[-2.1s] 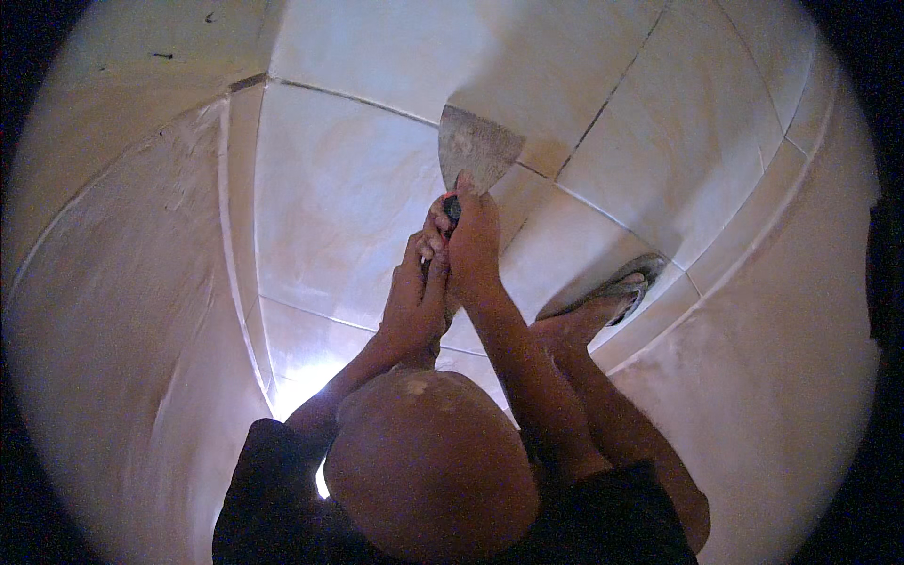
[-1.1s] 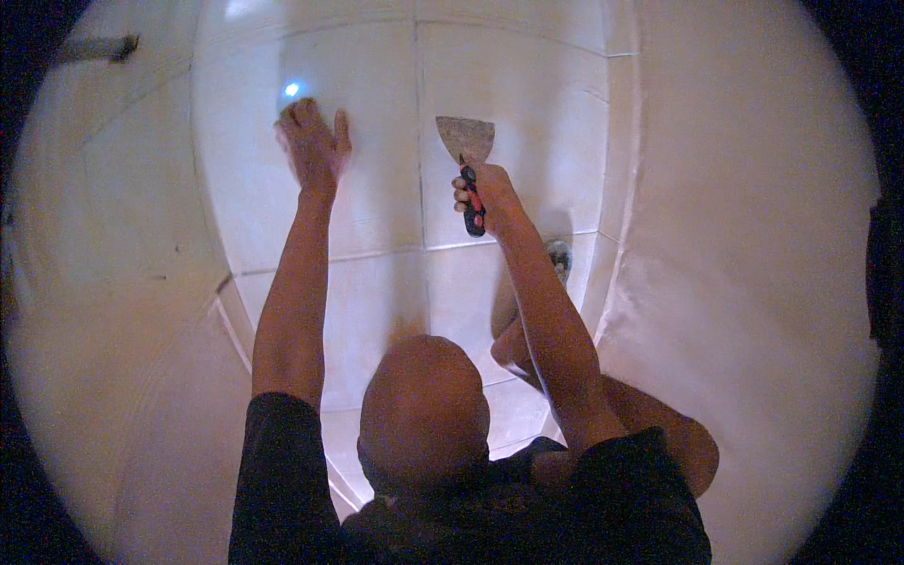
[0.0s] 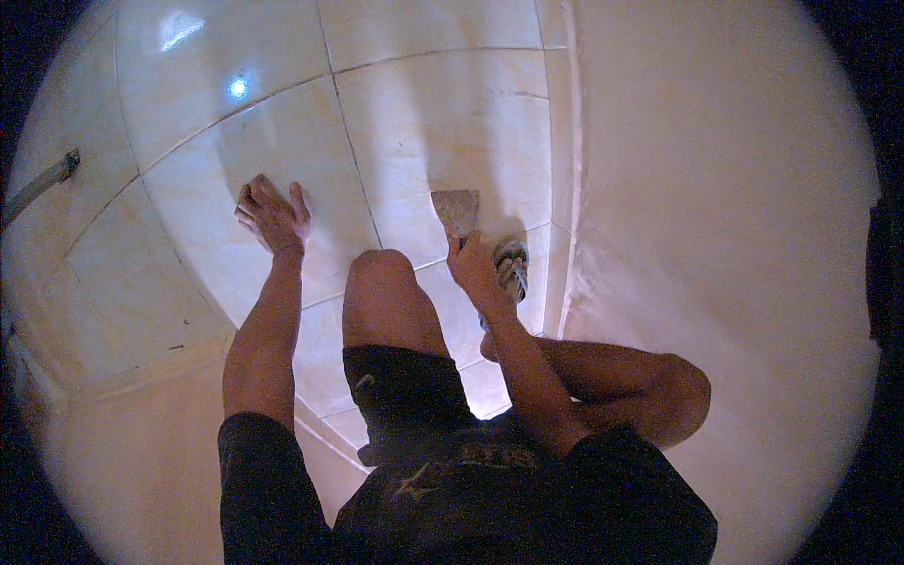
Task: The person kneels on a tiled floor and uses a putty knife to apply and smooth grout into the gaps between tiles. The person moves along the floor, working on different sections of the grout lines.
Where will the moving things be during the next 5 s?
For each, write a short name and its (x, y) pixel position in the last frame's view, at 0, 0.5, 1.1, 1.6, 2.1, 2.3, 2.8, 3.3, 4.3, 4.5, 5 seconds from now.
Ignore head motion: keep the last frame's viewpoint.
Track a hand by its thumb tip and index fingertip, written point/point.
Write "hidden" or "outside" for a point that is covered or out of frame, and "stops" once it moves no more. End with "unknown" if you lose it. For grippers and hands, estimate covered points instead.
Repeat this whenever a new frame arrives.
putty knife with black and red handle: (459, 226) (416, 202) (507, 117) (581, 157) (503, 102) (529, 119) (610, 232) (668, 200) (723, 131) (681, 108) hidden
left hand: (294, 185)/(258, 177) (294, 183)/(260, 175) (291, 173)/(254, 166) (298, 165)/(258, 159) (298, 185)/(260, 172) (319, 205)/(294, 205) (411, 443)/(398, 433) (283, 457)/(281, 448) (66, 254)/(87, 261) unknown
right hand: (447, 230)/(468, 236) (404, 214)/(424, 214) (501, 138)/(523, 134) (581, 185)/(600, 167) (489, 108)/(494, 118) (515, 149)/(526, 151) (615, 261)/(615, 257) (687, 239)/(672, 239) (725, 167)/(717, 191) (688, 144)/(683, 114) unknown

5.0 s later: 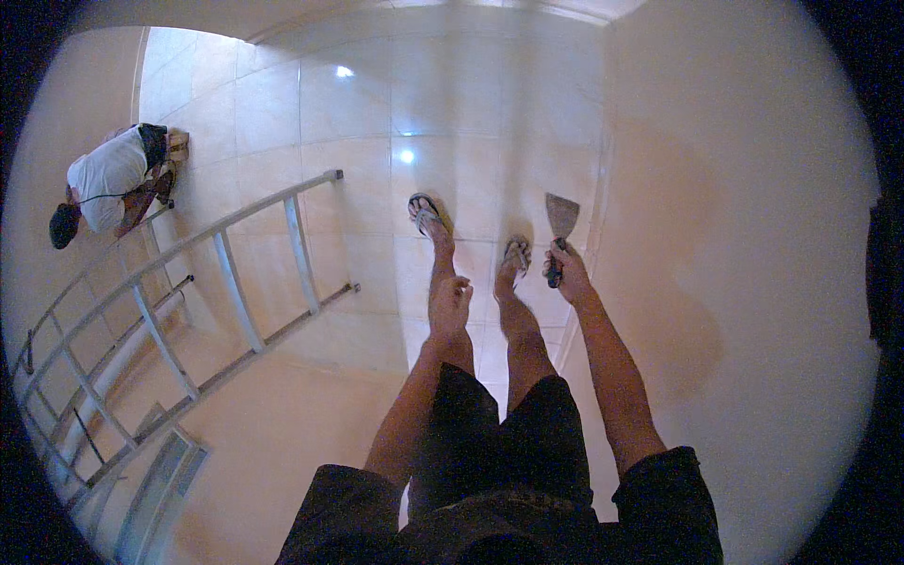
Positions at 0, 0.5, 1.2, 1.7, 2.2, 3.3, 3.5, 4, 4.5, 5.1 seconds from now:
putty knife with black and red handle: (559, 232) (540, 198) (585, 135) (603, 78) (614, 62) (611, 63) (595, 60) (547, 65) (522, 46) (525, 43)
left hand: (469, 288)/(464, 280) (375, 243)/(373, 240) (534, 126)/(531, 124) (570, 90)/(576, 76) (607, 72)/(608, 56) (602, 72)/(604, 56) (590, 70)/(591, 53) (538, 49)/(535, 38) (507, 40)/(499, 49) (507, 35)/(494, 36)
right hand: (557, 243)/(552, 247) (540, 199)/(538, 205) (580, 144)/(586, 147) (603, 80)/(614, 84) (613, 66)/(627, 69) (611, 67)/(621, 69) (597, 61)/(609, 62) (548, 66)/(540, 69) (515, 41)/(507, 46) (506, 31)/(511, 41)

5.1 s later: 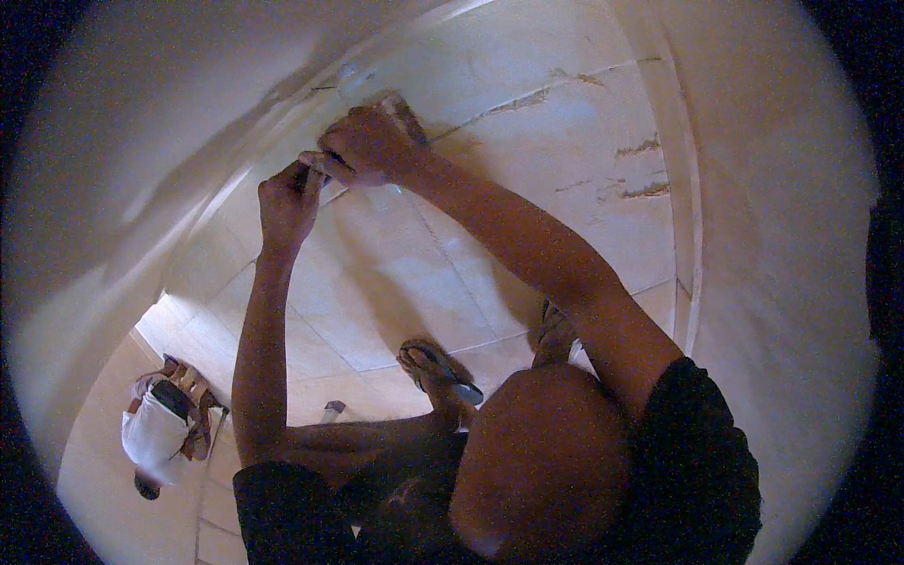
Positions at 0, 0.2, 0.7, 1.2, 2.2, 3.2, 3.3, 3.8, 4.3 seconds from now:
putty knife with black and red handle: (376, 130) (386, 122) (378, 119) (383, 115) (383, 127) (421, 115) (429, 113) (411, 112) (439, 108)
left hand: (327, 158)/(319, 167) (334, 157)/(323, 176) (332, 146)/(317, 170) (357, 138)/(339, 161) (365, 140)/(349, 160) (404, 116)/(376, 136) (422, 104)/(393, 126) (413, 101)/(385, 125) (439, 97)/(411, 120)
right hand: (316, 160)/(349, 151) (320, 157)/(363, 155) (315, 144)/(342, 153) (336, 134)/(356, 144) (351, 129)/(370, 134) (384, 103)/(400, 116) (400, 93)/(417, 107) (390, 89)/(410, 98) (418, 82)/(431, 89)

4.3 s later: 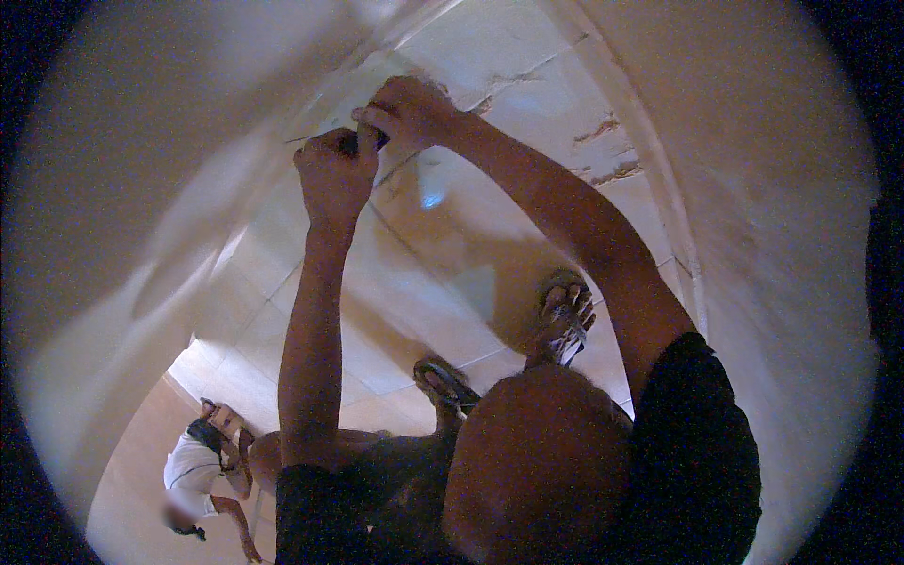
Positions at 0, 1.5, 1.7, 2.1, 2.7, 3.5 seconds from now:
putty knife with black and red handle: (381, 133) (430, 91) (405, 114) (436, 77) (457, 58) (452, 46)
left hand: (372, 123)/(358, 148) (416, 86)/(400, 112) (394, 106)/(380, 131) (427, 64)/(405, 99) (439, 51)/(423, 80) (443, 30)/(423, 62)
right hand: (359, 115)/(379, 118) (404, 76)/(416, 84) (385, 96)/(400, 104) (417, 72)/(412, 64) (428, 45)/(441, 61) (431, 38)/(439, 43)

